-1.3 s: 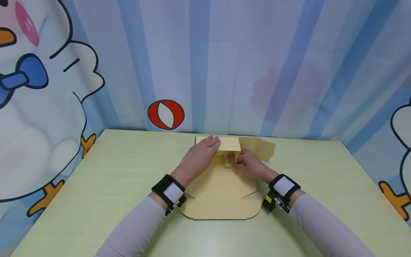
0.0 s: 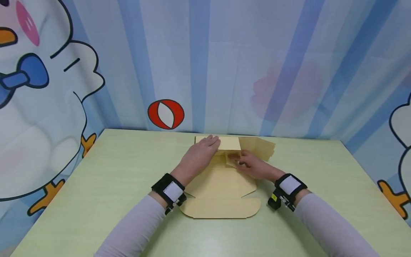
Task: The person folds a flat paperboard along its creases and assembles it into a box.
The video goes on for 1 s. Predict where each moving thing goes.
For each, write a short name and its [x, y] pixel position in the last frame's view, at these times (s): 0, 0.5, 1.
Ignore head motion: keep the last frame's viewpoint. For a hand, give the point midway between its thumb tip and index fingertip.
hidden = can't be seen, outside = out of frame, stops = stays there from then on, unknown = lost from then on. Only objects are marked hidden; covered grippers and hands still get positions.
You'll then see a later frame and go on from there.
right hand: [234, 165] [240, 159] [247, 144]

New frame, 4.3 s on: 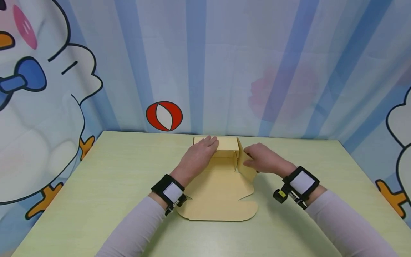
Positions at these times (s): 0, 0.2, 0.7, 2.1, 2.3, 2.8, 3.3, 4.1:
right hand: [244, 161] [242, 161] [239, 161] [232, 161] [233, 162] [230, 157] [231, 154] [233, 153]

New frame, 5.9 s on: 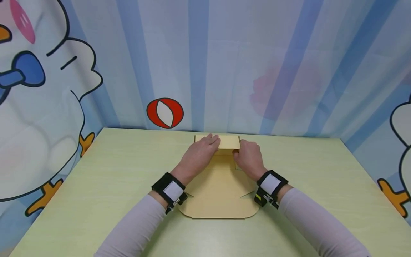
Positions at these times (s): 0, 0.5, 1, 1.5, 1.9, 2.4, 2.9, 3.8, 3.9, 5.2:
tan paperboard box: [218, 175] [218, 175] [216, 176] [214, 167] [210, 159] [210, 157] [213, 156] [215, 150] [216, 150] [222, 147]
left hand: [218, 144] [218, 144] [211, 142] [193, 138] [177, 141] [178, 149] [186, 142] [184, 150] [185, 152] [198, 160]
right hand: [235, 148] [236, 150] [231, 153] [231, 155] [238, 146] [243, 136] [244, 127] [248, 123] [250, 124] [248, 132]

